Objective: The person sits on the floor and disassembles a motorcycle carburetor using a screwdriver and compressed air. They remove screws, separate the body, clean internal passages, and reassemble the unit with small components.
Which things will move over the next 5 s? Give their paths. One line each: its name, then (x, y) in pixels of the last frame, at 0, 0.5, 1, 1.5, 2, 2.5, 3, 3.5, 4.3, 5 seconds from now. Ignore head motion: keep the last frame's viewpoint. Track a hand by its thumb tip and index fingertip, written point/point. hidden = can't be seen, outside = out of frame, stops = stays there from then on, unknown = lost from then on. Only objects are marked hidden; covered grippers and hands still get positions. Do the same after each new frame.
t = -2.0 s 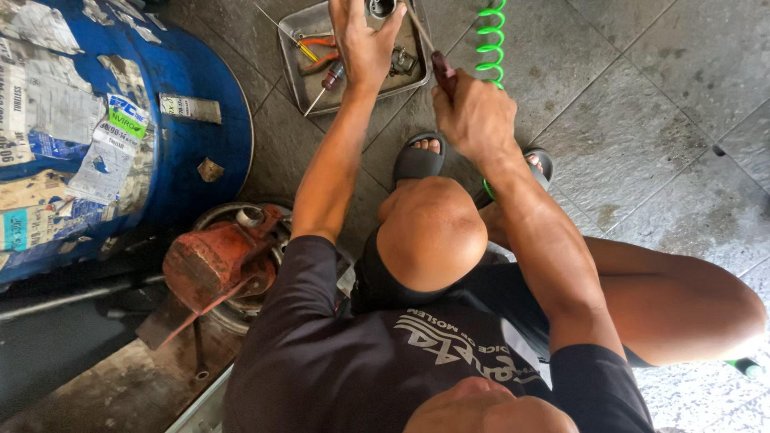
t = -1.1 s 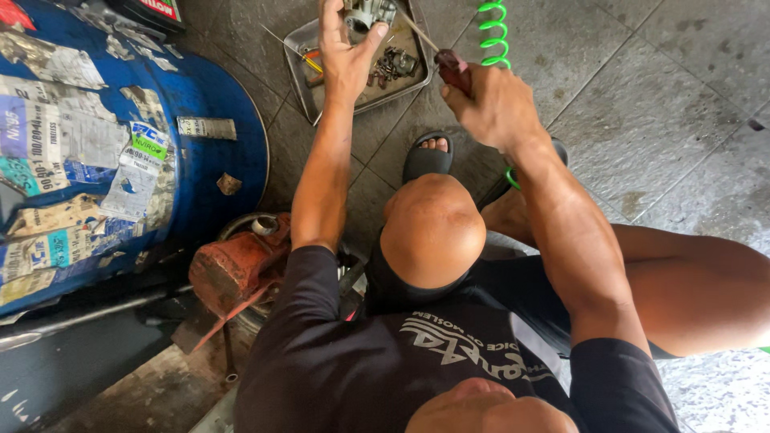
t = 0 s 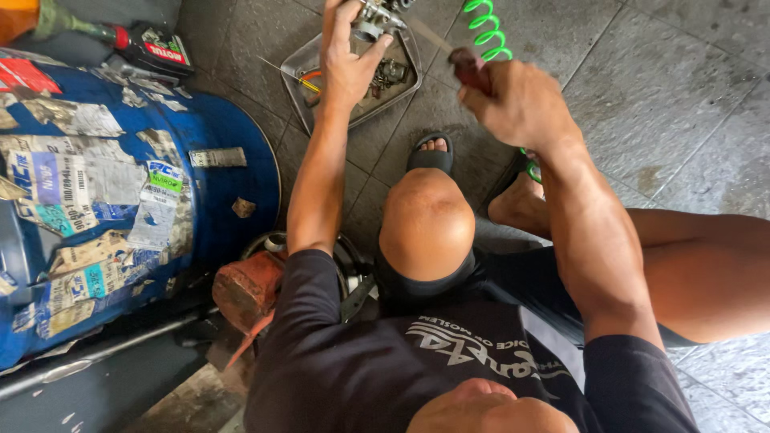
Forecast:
silver metal carburetor body: (377, 17) (362, 9) (370, 10) (364, 8) (367, 5) (372, 6) (370, 3) outside (367, 11) (365, 7)
dark red air blow gun with green coiled hose: (469, 70) (464, 86) (464, 74) (464, 78) (454, 78) (459, 72) (474, 66) (463, 79) (461, 81) (449, 85)
left hand: (387, 38)/(361, 1) (366, 19)/outside (377, 27)/outside (371, 21)/outside (379, 19)/outside (383, 22)/outside (378, 21)/outside outside outside outside
right hand: (466, 94)/(488, 96) (462, 107)/(482, 111) (458, 99)/(475, 104) (461, 101)/(484, 111) (450, 101)/(467, 107) (453, 93)/(475, 96) (468, 89)/(475, 91) (460, 104)/(468, 102) (457, 102)/(477, 103) (449, 107)/(465, 109)

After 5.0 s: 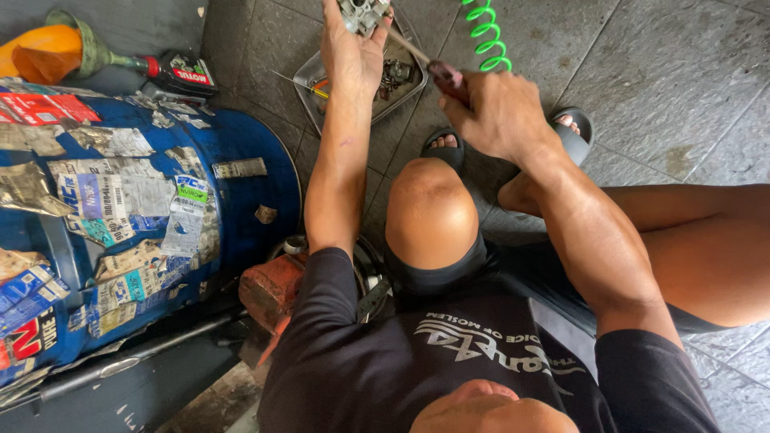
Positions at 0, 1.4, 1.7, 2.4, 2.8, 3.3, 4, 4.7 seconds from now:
silver metal carburetor body: (363, 13) (361, 11) (362, 11) (368, 9) (374, 6) (378, 6) (357, 12) (362, 15)
dark red air blow gun with green coiled hose: (448, 81) (463, 71) (459, 75) (458, 83) (447, 85) (444, 86) (445, 89) (439, 81)
left hand: outside outside outside outside outside outside (317, 0)/outside (325, 8)/outside
right hand: (448, 102)/(466, 103) (459, 94)/(480, 103) (453, 97)/(475, 100) (455, 102)/(474, 98) (445, 104)/(464, 97) (443, 107)/(461, 102) (446, 103)/(466, 110) (435, 102)/(449, 99)

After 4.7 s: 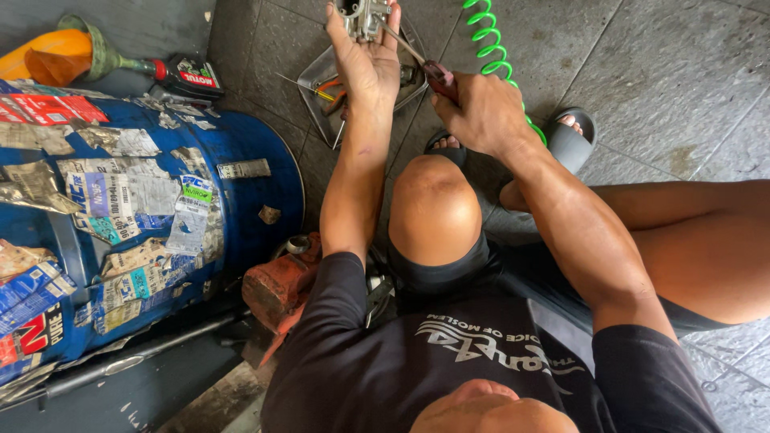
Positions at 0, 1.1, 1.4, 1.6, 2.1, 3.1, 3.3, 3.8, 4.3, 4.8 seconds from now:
silver metal carburetor body: (365, 17) (359, 15) (354, 14) (350, 13) (351, 12) (351, 7) (349, 5) (360, 5) (366, 6) (354, 6)
dark red air blow gun with green coiled hose: (440, 81) (454, 72) (454, 76) (455, 75) (454, 78) (448, 85) (445, 86) (456, 72) (450, 69) (448, 88)
left hand: (328, 10)/outside (322, 7)/outside (319, 6)/outside (315, 4)/outside (316, 1)/outside outside outside outside outside outside
right hand: (437, 101)/(451, 98) (450, 97)/(458, 87) (451, 99)/(460, 94) (452, 99)/(460, 93) (450, 101)/(462, 98) (444, 107)/(457, 100) (440, 105)/(456, 100) (450, 96)/(468, 97) (448, 96)/(459, 97) (445, 111)/(464, 108)

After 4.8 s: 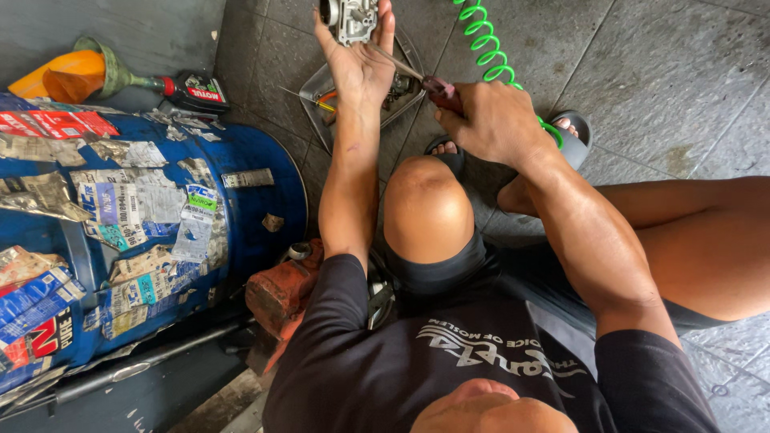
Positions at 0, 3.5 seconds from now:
dark red air blow gun with green coiled hose: (442, 94) (459, 114)
left hand: (317, 10)/outside (420, 110)/(405, 105)
right hand: (439, 116)/(457, 113) (456, 125)/(466, 123)

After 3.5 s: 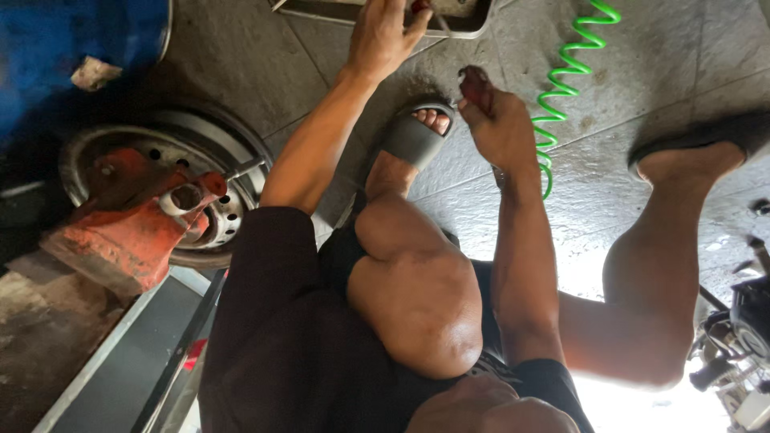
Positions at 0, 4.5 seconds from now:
small reddish-brown carburetor float: (420, 7) (404, 5)
left hand: (431, 11)/outside outside
right hand: (464, 104)/(471, 100) (456, 100)/(457, 80)

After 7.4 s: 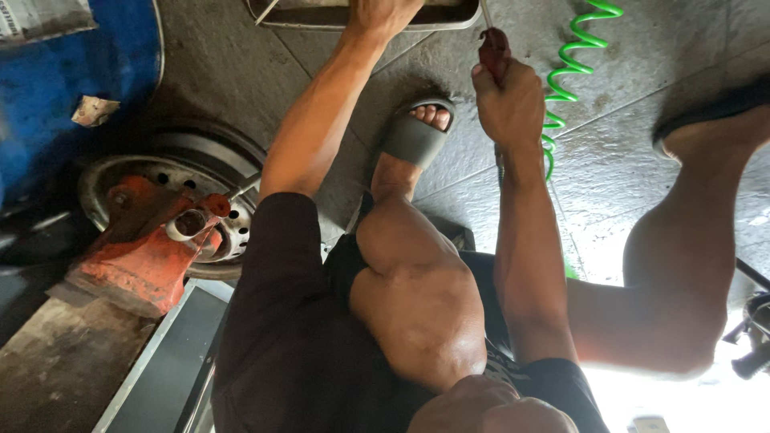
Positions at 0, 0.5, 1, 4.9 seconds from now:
dark red air blow gun with green coiled hose: (494, 54) (477, 63) (526, 29) hidden
right hand: (479, 70)/(489, 79) (464, 78)/(478, 84) (504, 32)/(508, 35) outside

